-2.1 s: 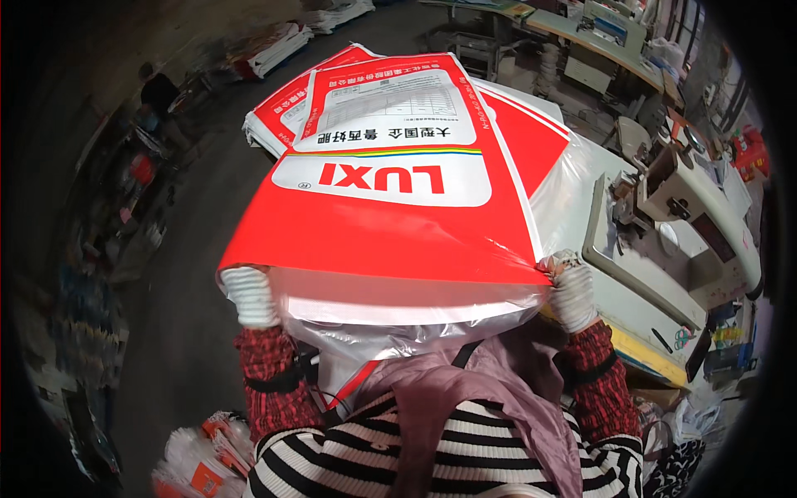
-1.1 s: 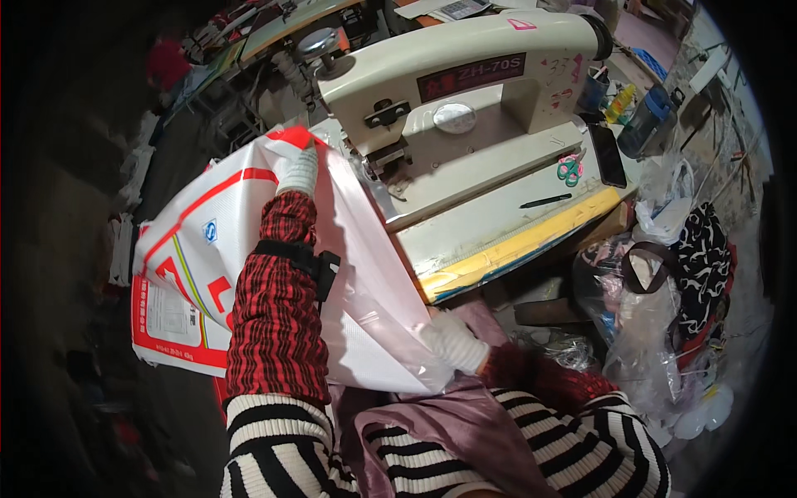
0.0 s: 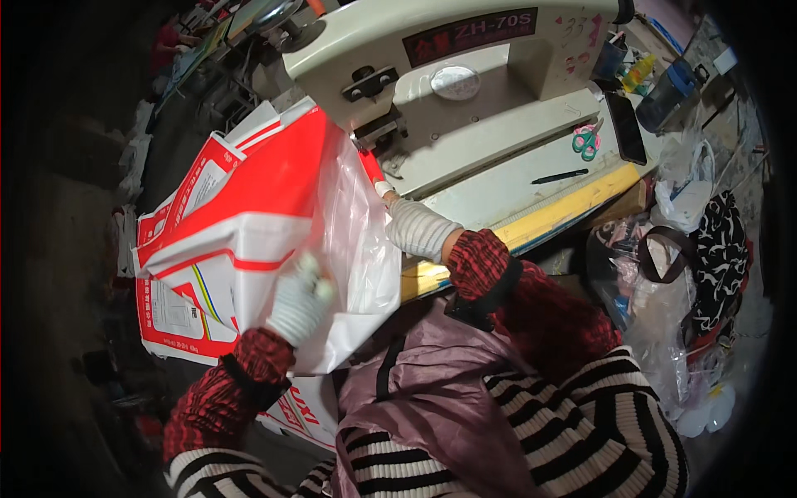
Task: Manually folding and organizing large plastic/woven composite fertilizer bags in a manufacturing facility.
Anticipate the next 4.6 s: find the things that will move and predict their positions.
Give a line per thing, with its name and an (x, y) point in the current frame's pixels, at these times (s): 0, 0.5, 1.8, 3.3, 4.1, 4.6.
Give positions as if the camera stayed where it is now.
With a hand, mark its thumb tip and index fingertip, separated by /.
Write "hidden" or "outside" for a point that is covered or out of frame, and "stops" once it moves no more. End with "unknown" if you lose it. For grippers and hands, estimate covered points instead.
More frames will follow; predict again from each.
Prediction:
red and white LUXI fertilizer bag: (243, 261) (243, 253) (256, 253) (247, 213) (234, 212) (232, 221)
left hand: (336, 303)/(330, 293) (383, 331)/(391, 302) (438, 379)/(441, 368) (346, 257)/(357, 246) (336, 227)/(328, 209) (361, 291)/(360, 251)
right hand: (381, 209)/(383, 202) (394, 228)/(392, 213) (374, 237)/(385, 226) (399, 262)/(394, 249) (390, 293)/(380, 275) (401, 292)/(394, 290)

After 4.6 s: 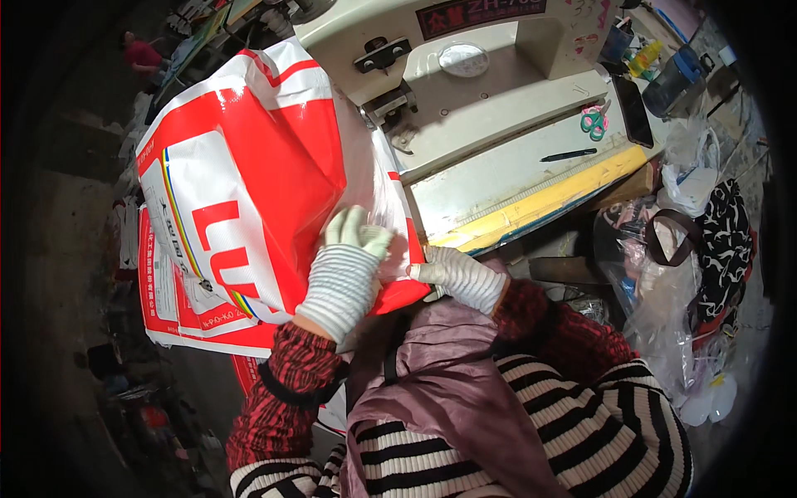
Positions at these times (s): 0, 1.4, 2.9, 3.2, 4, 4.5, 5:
red and white LUXI fertilizer bag: (237, 199) (248, 190) (96, 265) (118, 300) (194, 327) (219, 316) (238, 406)
left hand: (370, 268)/(369, 227) (434, 301)/(437, 289) (67, 303)/(84, 295) (131, 394)/(129, 384) (214, 361)/(202, 354) (243, 370)/(229, 373) (362, 464)/(366, 468)
right hand: (411, 268)/(404, 267) (408, 228)/(414, 220) (403, 232)/(393, 221) (381, 225)/(381, 214) (315, 297)/(285, 293) (414, 213)/(407, 208) (328, 344)/(331, 338)

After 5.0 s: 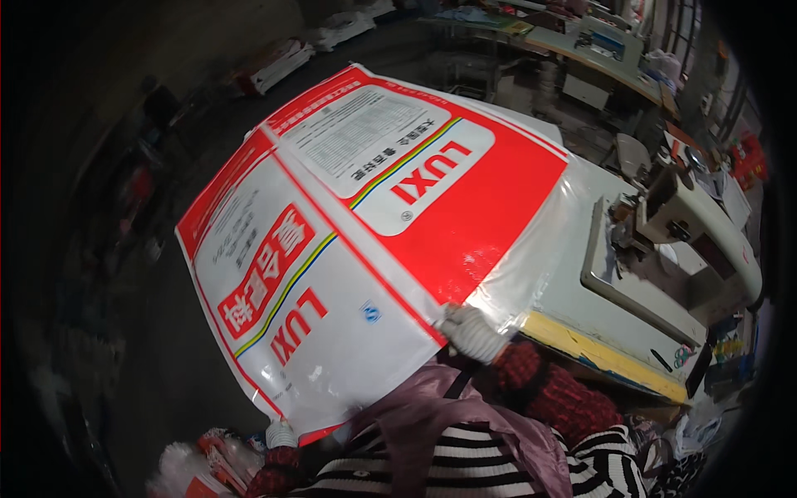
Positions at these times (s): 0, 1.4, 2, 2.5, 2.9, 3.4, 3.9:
red and white LUXI fertilizer bag: (284, 276) (359, 279) stops
red and white LUXI fertilizer bag: (405, 159) (435, 164) (445, 167) (444, 164) (432, 162) (468, 187) (469, 177)
left hand: (286, 417)/(282, 422) (520, 264)/(518, 250) (509, 261)/(508, 253) (507, 241)/(502, 233) (466, 188)/(463, 195) (436, 271)/(432, 253) (350, 238)/(339, 199)
right hand: (440, 326)/(438, 323) (512, 336)/(502, 326) (559, 264)/(552, 263) (527, 254)/(525, 272) (523, 261)/(518, 289) (528, 259)/(531, 256) (607, 219)/(627, 206)

